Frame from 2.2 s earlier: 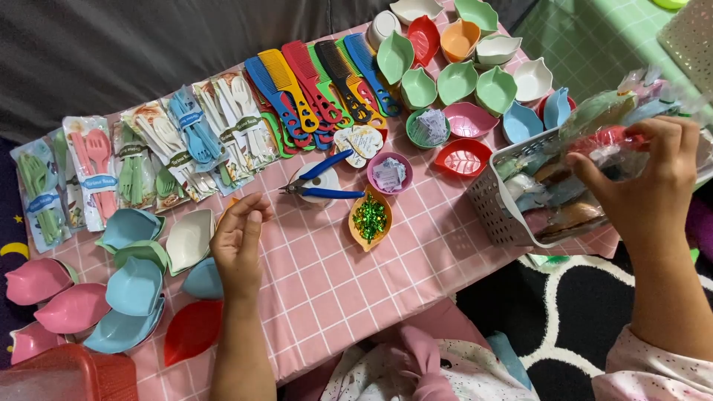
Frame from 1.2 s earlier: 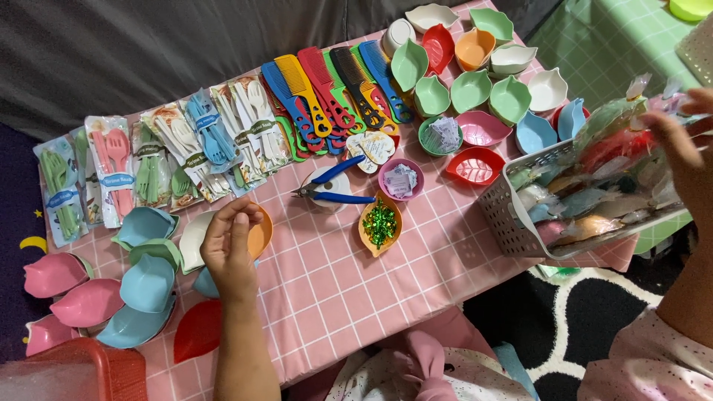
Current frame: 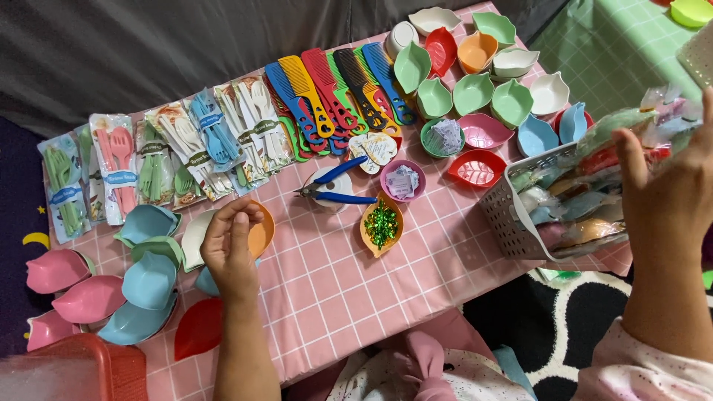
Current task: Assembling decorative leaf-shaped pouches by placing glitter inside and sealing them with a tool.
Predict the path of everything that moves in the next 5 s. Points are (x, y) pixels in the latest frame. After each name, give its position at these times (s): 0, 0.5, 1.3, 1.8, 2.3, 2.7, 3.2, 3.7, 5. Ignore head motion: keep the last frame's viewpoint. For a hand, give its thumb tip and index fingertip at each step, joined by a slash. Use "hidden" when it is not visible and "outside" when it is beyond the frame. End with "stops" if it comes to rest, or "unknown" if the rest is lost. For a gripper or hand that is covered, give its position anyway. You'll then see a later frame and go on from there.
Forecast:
green leaf-shaped dish: (435, 96) (435, 96) (435, 96) (435, 96) (427, 91) (408, 72) (276, 180) (266, 200) (334, 193)
clear plastic pouch: hidden hidden outside (115, 369) (271, 240) (293, 224) (312, 249) (326, 228) (332, 247)
left hand: (240, 215)/(247, 201) (271, 252)/(280, 230) outside outside (249, 214)/(261, 211) (262, 206)/(276, 206) (274, 204)/(276, 198) (271, 210)/(279, 205) (313, 220)/(320, 222)
right hand: (616, 130)/outside (587, 157)/(590, 165) (423, 207)/(424, 201) (402, 211)/(406, 196) (418, 110)/(434, 104) (414, 108)/(416, 109) (304, 221)/(303, 222) (312, 190)/(305, 188) (347, 156)/(343, 153)

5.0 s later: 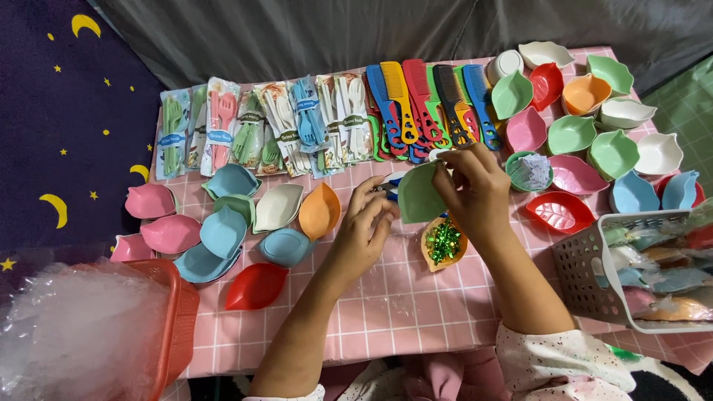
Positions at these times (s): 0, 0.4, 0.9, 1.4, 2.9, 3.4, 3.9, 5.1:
green leaf-shaped dish: (421, 194) (408, 224) (397, 243) (393, 248) (384, 233) (390, 242) (391, 247) (389, 257)
clear plastic pouch: (403, 245) (399, 249) (391, 250) (388, 250) (381, 236) (387, 246) (388, 251) (387, 260)
heart-shaped paper tag: hidden hidden hidden (468, 169) (456, 160) (425, 195) (407, 220) (390, 260)
left hand: (391, 215)/(396, 218) (386, 212)/(393, 213) (396, 216)/(406, 214) (355, 234)/(367, 221) (360, 213)/(367, 206) (371, 222)/(379, 216) (373, 223)/(382, 218) (381, 221)/(395, 224)
right hand: (442, 162)/(440, 158) (416, 193)/(413, 189) (405, 209)/(404, 206) (405, 213)/(403, 208) (470, 157)/(463, 160) (429, 187)/(424, 172) (410, 211)/(402, 206) (408, 221)/(405, 227)

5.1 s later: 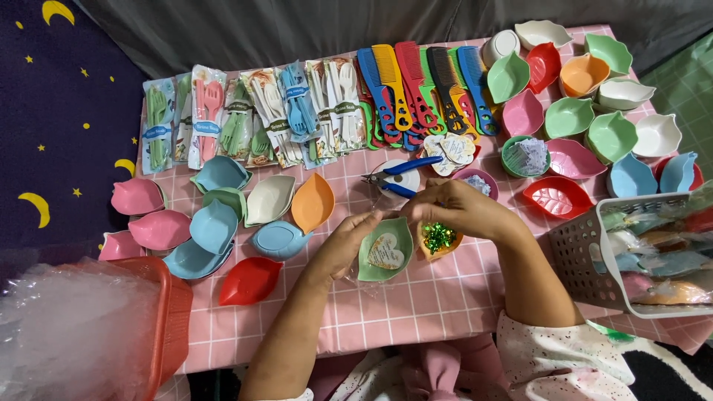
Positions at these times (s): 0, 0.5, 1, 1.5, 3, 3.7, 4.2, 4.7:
green leaf-shaped dish: (384, 250) (383, 256) (380, 232) (378, 235) (383, 262) (386, 268) (391, 263) (391, 260)
clear plastic pouch: (382, 252) (381, 257) (378, 230) (377, 232) (381, 259) (383, 265) (391, 261) (391, 258)
heart-shaped paper tag: (385, 252) (384, 258) (382, 230) (381, 235) (383, 259) (384, 265) stops
left hand: (376, 211)/(390, 214) (386, 224)/(397, 225) (369, 204)/(381, 188) (355, 198)/(375, 191) (384, 220)/(388, 224) (390, 235)/(394, 236) (392, 231)/(403, 231) (392, 224)/(393, 226)
right hand: (402, 211)/(400, 218) (400, 220)/(396, 221) (399, 210)/(397, 176) (399, 205)/(403, 202) (396, 223)/(392, 220) (396, 233)/(387, 226) (397, 223)/(394, 219) (398, 220)/(396, 220)

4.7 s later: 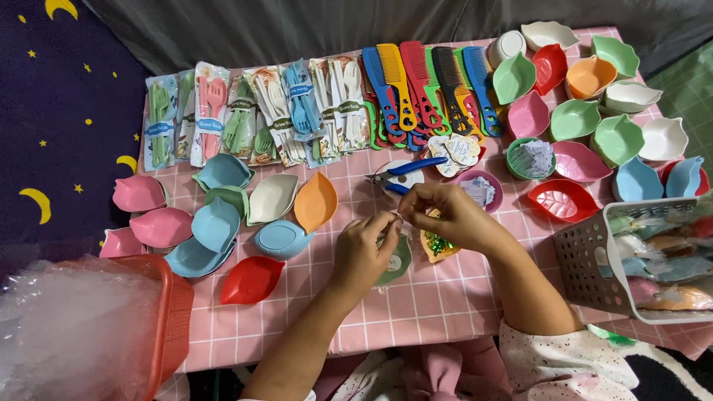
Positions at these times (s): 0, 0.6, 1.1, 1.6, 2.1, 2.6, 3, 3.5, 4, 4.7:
green leaf-shaped dish: (396, 261) (392, 267) (392, 265) (400, 268) (401, 259) (397, 263) (401, 263) (399, 243) (398, 230) (385, 186)
clear plastic pouch: (396, 258) (392, 264) (392, 261) (399, 265) (401, 256) (398, 261) (401, 261) (399, 241) (398, 227) (384, 181)
heart-shaped paper tag: (393, 263) (392, 265) (391, 261) (401, 264) (401, 261) (400, 263) (400, 265) (399, 251) (398, 236) (386, 194)
left hand: (397, 224)/(398, 226) (398, 227)/(404, 223) (401, 230)/(402, 226) (398, 236)/(403, 231) (408, 232)/(405, 235) (400, 235)/(398, 226) (394, 231)/(393, 230) (377, 219)/(376, 222) (386, 198)/(382, 193) (369, 153)/(368, 145)
right hand: (403, 221)/(401, 220) (407, 222)/(402, 221) (414, 229)/(398, 208) (407, 232)/(393, 223) (406, 223)/(405, 221) (407, 221)/(403, 221) (402, 222)/(398, 218) (392, 227)/(391, 222) (395, 211)/(392, 199) (376, 150)/(368, 139)

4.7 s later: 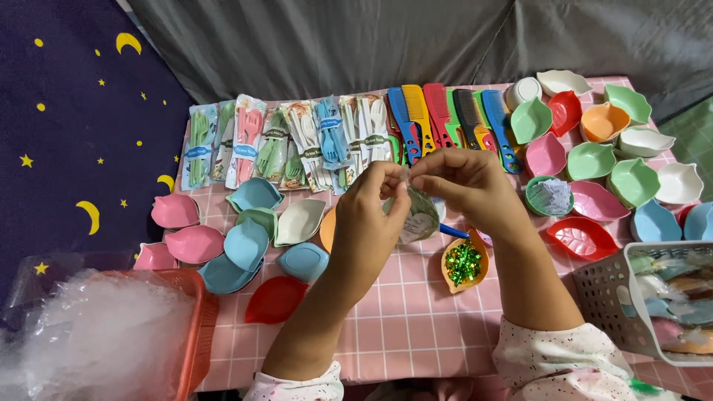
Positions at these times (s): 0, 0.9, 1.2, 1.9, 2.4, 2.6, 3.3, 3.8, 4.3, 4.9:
green leaf-shaped dish: (417, 216) (424, 224) (425, 218) (415, 229) (412, 234) (411, 231) (418, 224) (405, 211) (391, 180) (407, 221)
clear plastic pouch: (416, 212) (422, 218) (423, 214) (415, 224) (412, 229) (411, 228) (418, 223) (405, 211) (391, 180) (408, 221)
heart-shaped paper tag: (418, 224) (423, 228) (421, 230) (415, 235) (411, 241) (411, 237) hidden hidden hidden hidden
left hand: (402, 185)/(402, 179) (419, 201)/(408, 187) (407, 193)/(404, 188) (397, 185)/(394, 187) (405, 188)/(402, 191) (405, 193)/(407, 190) (411, 192)/(406, 189) (420, 188)/(421, 186) (427, 185)/(426, 176) (435, 200)/(442, 176)
right hand: (410, 183)/(403, 173) (423, 189)/(418, 179) (417, 195)/(413, 173) (413, 194)/(408, 189) (413, 201)/(405, 197) (413, 199)/(406, 194) (419, 192)/(413, 184) (427, 185)/(426, 181) (426, 176)/(421, 171) (433, 170)/(427, 174)

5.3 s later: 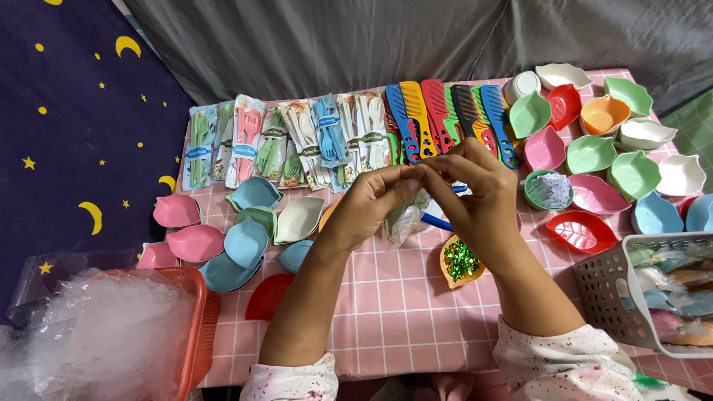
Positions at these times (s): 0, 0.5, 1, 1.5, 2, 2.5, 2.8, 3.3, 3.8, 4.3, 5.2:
green leaf-shaped dish: (404, 216) (389, 191) (392, 190) (379, 217) (378, 250) (386, 262) (386, 263) (384, 265) (384, 264) (388, 267) (406, 268)
clear plastic pouch: (405, 216) (388, 186) (392, 190) (379, 216) (378, 250) (386, 262) (386, 263) (384, 265) (384, 264) (387, 267) (405, 265)
heart-shaped paper tag: hidden (397, 202) (402, 198) (382, 225) (379, 259) (388, 269) (387, 270) (386, 270) (386, 271) (389, 273) (412, 272)
shiny green twist tie: hidden hidden hidden hidden hidden hidden hidden (466, 242) (467, 239) (468, 242) (397, 246)
left hand: (422, 183)/(436, 173) (363, 151)/(376, 153) (361, 149)/(374, 151) (354, 178)/(365, 180) (361, 217)/(370, 219) (379, 232)/(385, 236) (380, 233)/(386, 239) (377, 234)/(384, 240) (377, 236)/(383, 243) (382, 238)/(389, 245) (392, 241)/(395, 241)
right hand: (421, 166)/(418, 167) (365, 214)/(391, 145) (386, 196)/(427, 121) (466, 189)/(488, 157) (481, 236)/(486, 232) (472, 246)/(465, 245) (464, 264)/(465, 258) (468, 255)/(472, 246) (478, 246)/(475, 243) (478, 242)/(472, 242) (397, 251)/(398, 245)

